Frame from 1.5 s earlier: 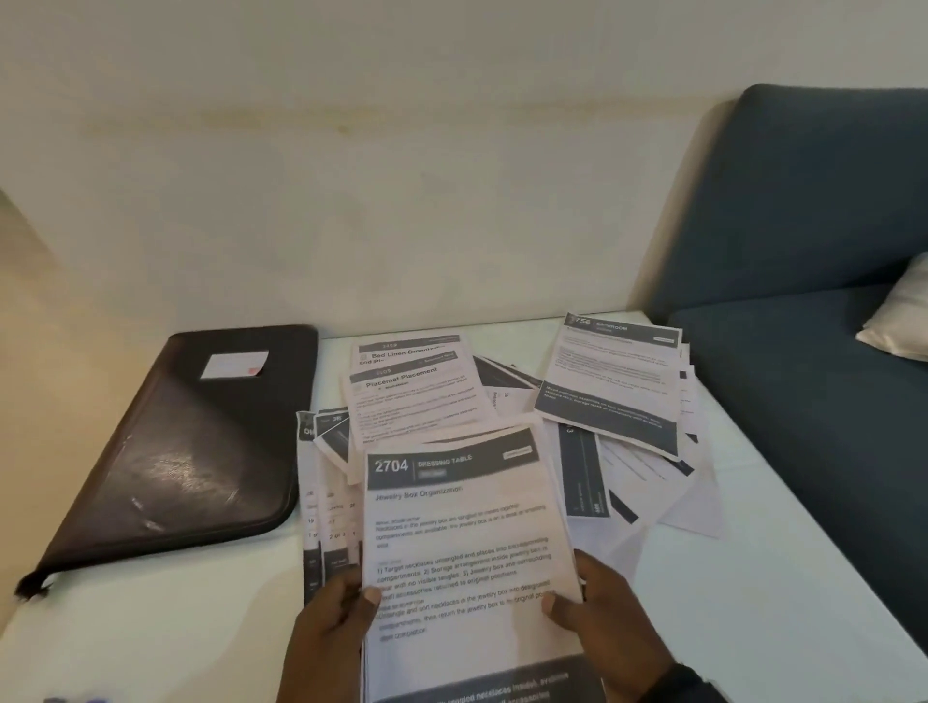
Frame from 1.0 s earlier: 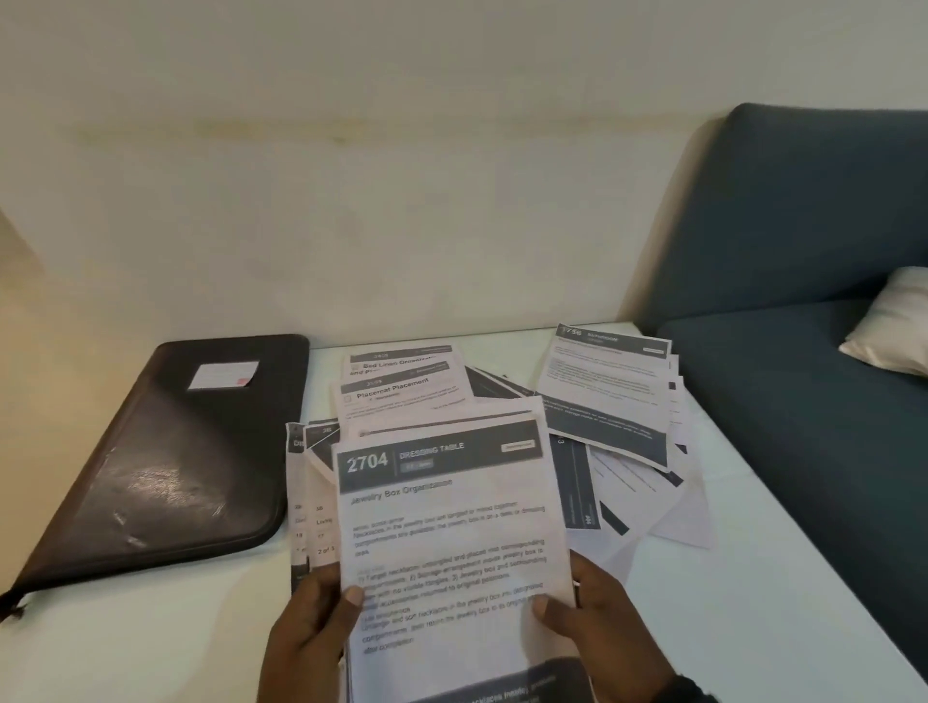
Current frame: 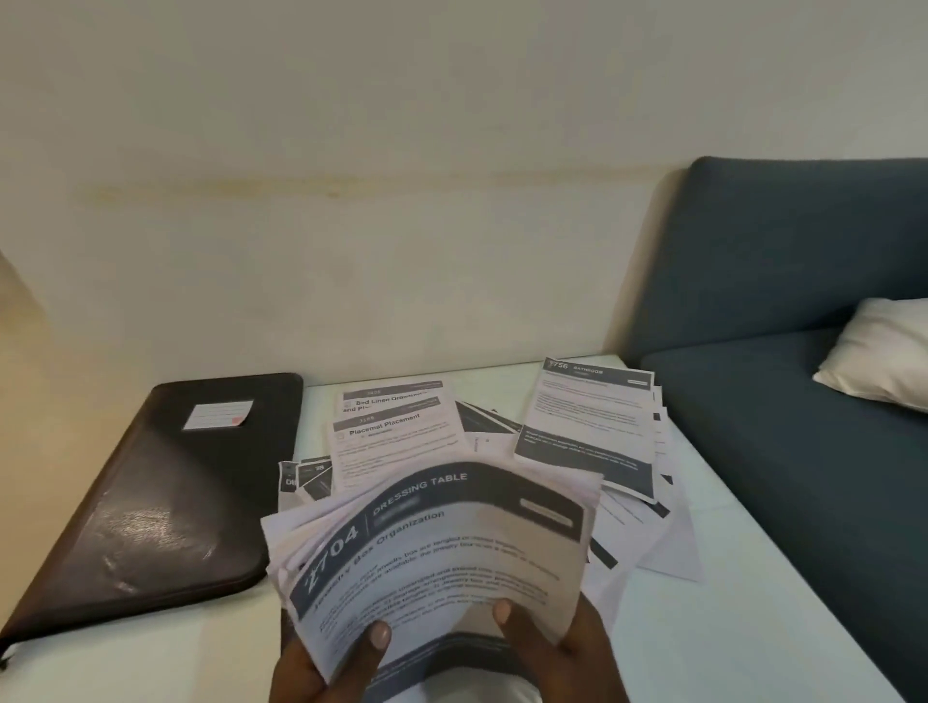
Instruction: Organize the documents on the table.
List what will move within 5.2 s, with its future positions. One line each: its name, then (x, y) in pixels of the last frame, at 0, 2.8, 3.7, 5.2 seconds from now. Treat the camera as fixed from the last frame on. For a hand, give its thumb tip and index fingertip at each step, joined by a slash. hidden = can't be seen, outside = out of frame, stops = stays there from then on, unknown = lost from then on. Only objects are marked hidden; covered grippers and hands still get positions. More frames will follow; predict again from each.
stack of printed documents: (435, 558) (381, 598) (414, 646) (513, 612)
1756 Bathroom sheet: (590, 425) (476, 526) (398, 625) (517, 631)
left hand: (402, 623)/(368, 599) (361, 666)/(353, 627) (353, 657)/(362, 637) (445, 702)/(416, 656)
right hand: (489, 618)/(505, 570) (502, 650)/(471, 561) outside (530, 670)/(523, 646)

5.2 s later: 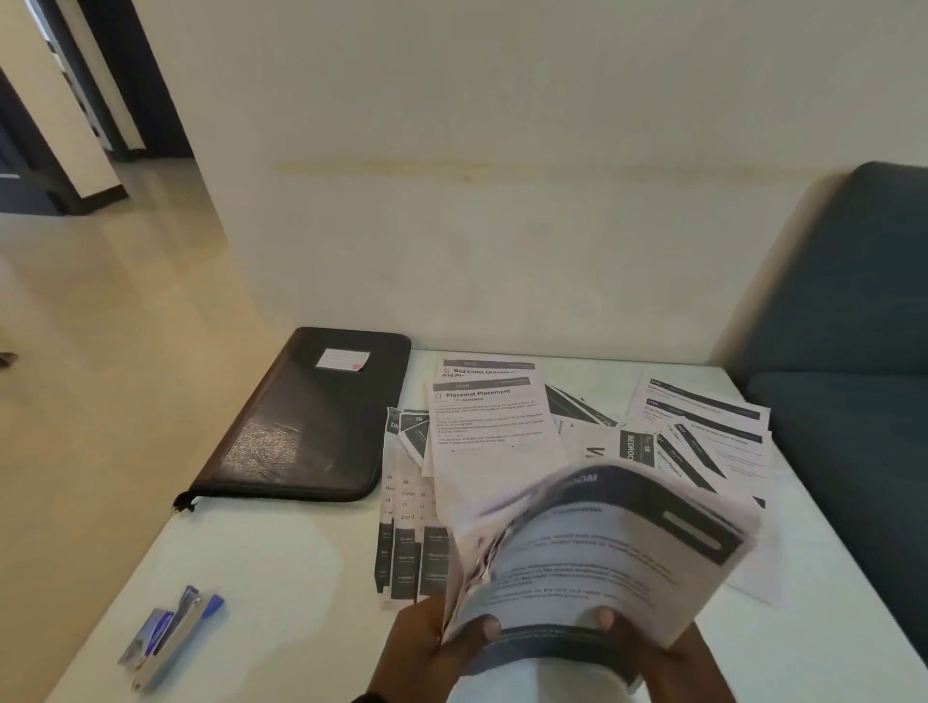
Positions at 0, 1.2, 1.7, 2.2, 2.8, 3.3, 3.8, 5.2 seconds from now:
stack of printed documents: (587, 565) (208, 471) (233, 470) (257, 470) (261, 462) (267, 449) (329, 471) (500, 545)
1756 Bathroom sheet: (594, 573) (185, 464) (213, 467) (239, 469) (243, 461) (250, 448) (329, 471) (498, 557)
Placemat Placement sheet: (493, 435) hidden hidden (467, 426) (479, 642) (495, 655) (533, 614) hidden
left hand: (519, 616)/(503, 570) (235, 521)/(255, 520) unknown

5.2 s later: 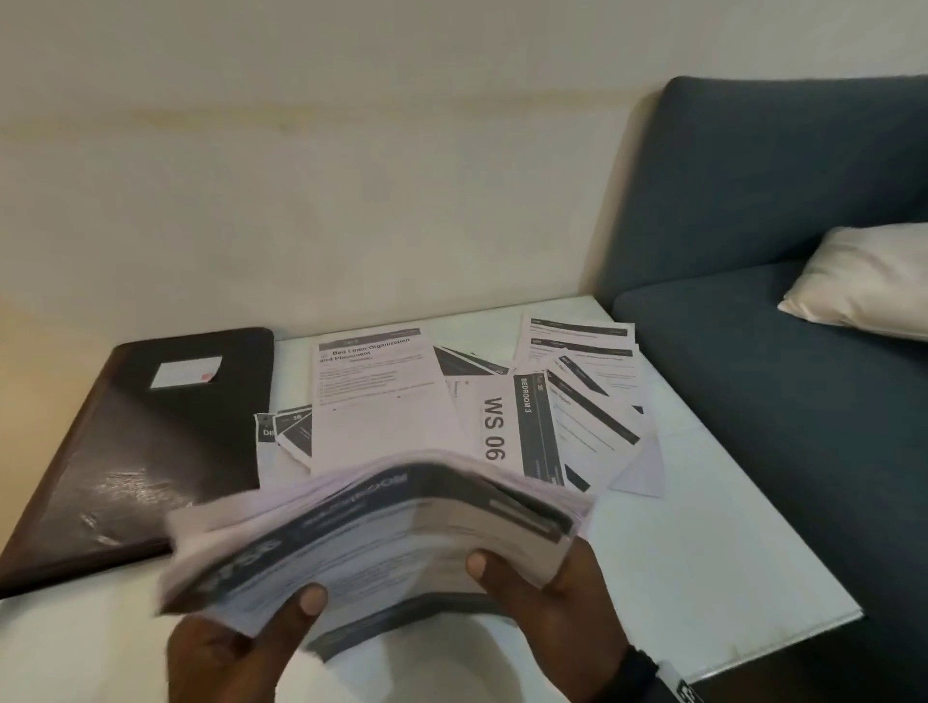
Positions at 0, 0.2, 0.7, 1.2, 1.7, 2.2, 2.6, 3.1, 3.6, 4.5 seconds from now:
stack of printed documents: (392, 539) (372, 562) (409, 533) (395, 513) (172, 506) outside outside outside (320, 545) (440, 593)
1756 Bathroom sheet: (392, 554) (372, 577) (417, 543) (403, 519) (172, 506) outside outside outside (320, 545) (440, 593)
Bed Linen Organization sheet: (380, 394) (380, 394) (380, 394) (380, 394) (380, 394) (360, 396) (361, 365) (421, 530) (489, 639) hidden
left hand: (331, 599)/(311, 567) (347, 595)/(308, 539) unknown
right hand: (471, 566)/(474, 511) (473, 570)/(469, 517) (466, 593)/(471, 571) (475, 577)/(466, 547) (443, 558)/(434, 575) (388, 465)/(376, 413) (406, 393)/(407, 389) (485, 677)/(442, 602) (531, 591)/(548, 570) (519, 558)/(517, 538)

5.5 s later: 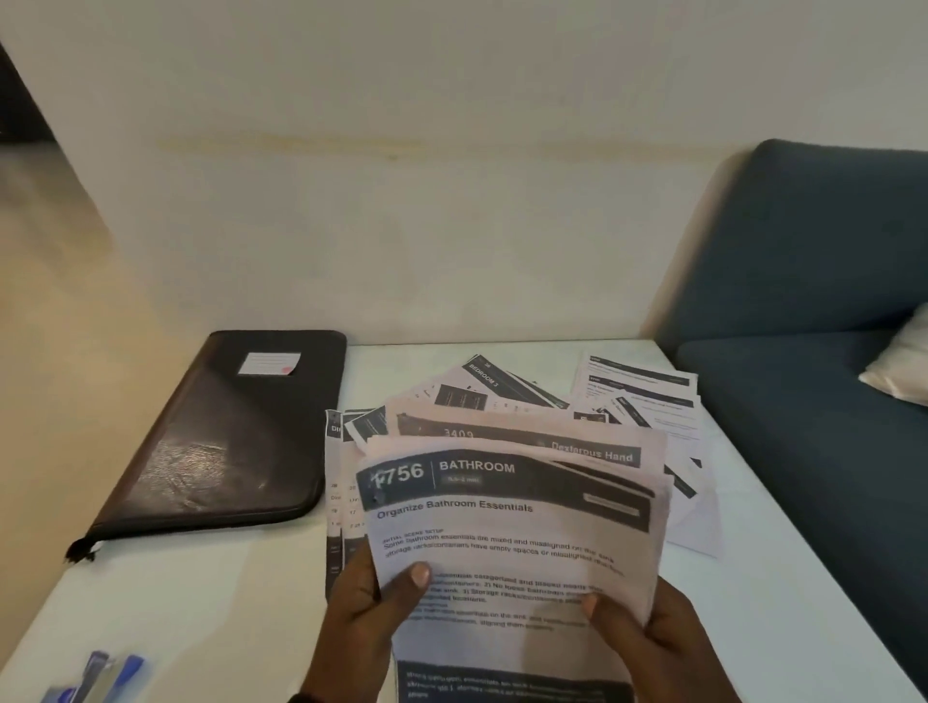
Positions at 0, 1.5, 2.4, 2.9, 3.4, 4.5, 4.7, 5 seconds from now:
stack of printed documents: (515, 558) (510, 544) (531, 566) (540, 553) (527, 547) (534, 654) (525, 640) (524, 625)
1756 Bathroom sheet: (515, 573) (510, 552) (531, 566) (540, 556) (527, 550) (534, 654) (525, 640) (524, 625)
left hand: (435, 567)/(425, 525) (446, 550)/(449, 540) (430, 570)/(424, 543) (464, 595)/(446, 549) (440, 592)/(408, 550) (445, 612)/(435, 613) (408, 561)/(408, 574) (413, 546)/(439, 533)
right hand: (582, 598)/(574, 571) (569, 594)/(567, 600) (643, 568)/(636, 565) (617, 593)/(627, 574) (620, 577)/(628, 560) (595, 576)/(598, 592) (596, 565)/(599, 596) (608, 545)/(586, 557)

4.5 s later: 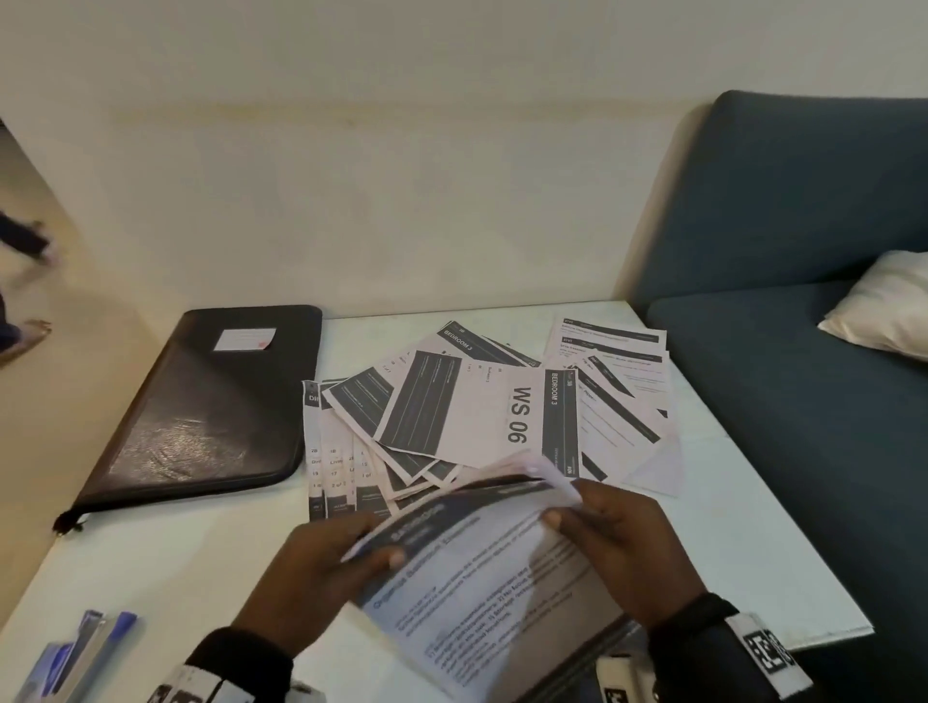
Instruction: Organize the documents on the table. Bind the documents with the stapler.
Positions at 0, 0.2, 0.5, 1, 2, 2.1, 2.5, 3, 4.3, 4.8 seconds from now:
stack of printed documents: (493, 580) (487, 570) (485, 556) (465, 469) (461, 499) (458, 501) (439, 530) (397, 581) outside outside
1756 Bathroom sheet: (493, 580) (487, 570) (485, 556) (465, 474) (461, 499) (458, 501) (439, 530) (397, 581) outside outside
blue and silver stapler: (93, 652) (93, 652) (93, 652) (93, 652) (93, 652) (93, 652) (93, 652) (93, 652) (80, 662) (91, 675)
left hand: (410, 548)/(403, 550) (377, 506)/(377, 518) (379, 490)/(404, 479) (364, 484)/(378, 462) (405, 523)/(411, 504) (400, 523)/(408, 502) (364, 552)/(387, 539) (310, 586)/(345, 567) outside outside
right hand: (550, 509)/(554, 524) (554, 502)/(556, 528) (564, 483)/(545, 495) (550, 479)/(543, 461) (553, 503)/(557, 542) (556, 503)/(560, 541) (540, 513)/(544, 546) (501, 533)/(497, 562) (109, 647)/(89, 622) (115, 656)/(79, 639)

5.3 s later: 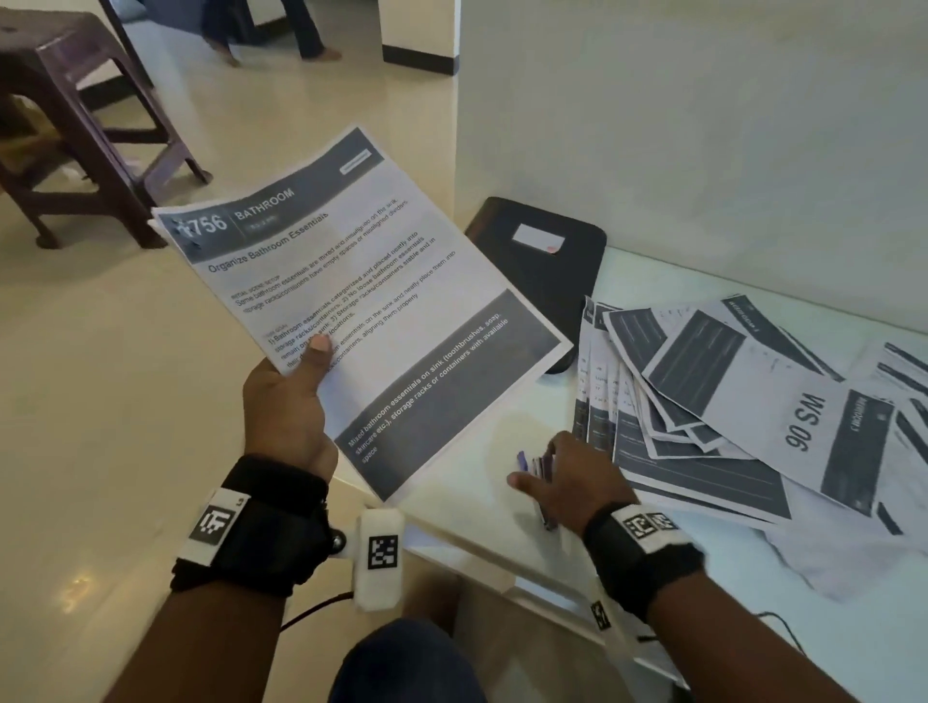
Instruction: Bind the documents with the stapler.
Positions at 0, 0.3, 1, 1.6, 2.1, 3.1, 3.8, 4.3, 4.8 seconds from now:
stack of printed documents: (365, 304) (432, 308) (713, 570) (745, 598) (723, 596) (731, 590) (740, 612) stops
1756 Bathroom sheet: (365, 304) (432, 308) (713, 570) (745, 598) (723, 596) (731, 590) (740, 612) stops
blue and silver stapler: (539, 486) (556, 506) outside (841, 496) (782, 500) (788, 499) (763, 511) (755, 506) (760, 512)
left hand: (326, 337)/(316, 315) (384, 329)/(378, 306) (666, 528)/(673, 536) (696, 556)/(687, 568) (718, 479)/(716, 504) (711, 480)/(706, 488) (719, 493)/(717, 497) (724, 490)/(721, 475) (729, 493)/(730, 474)
right hand: (517, 475)/(549, 458) (545, 488)/(556, 472) outside/(911, 493) (797, 489)/(798, 494) (748, 496)/(755, 509) (750, 496)/(752, 475) (737, 515)/(731, 489) (723, 511)/(724, 486) (726, 521)/(738, 493)

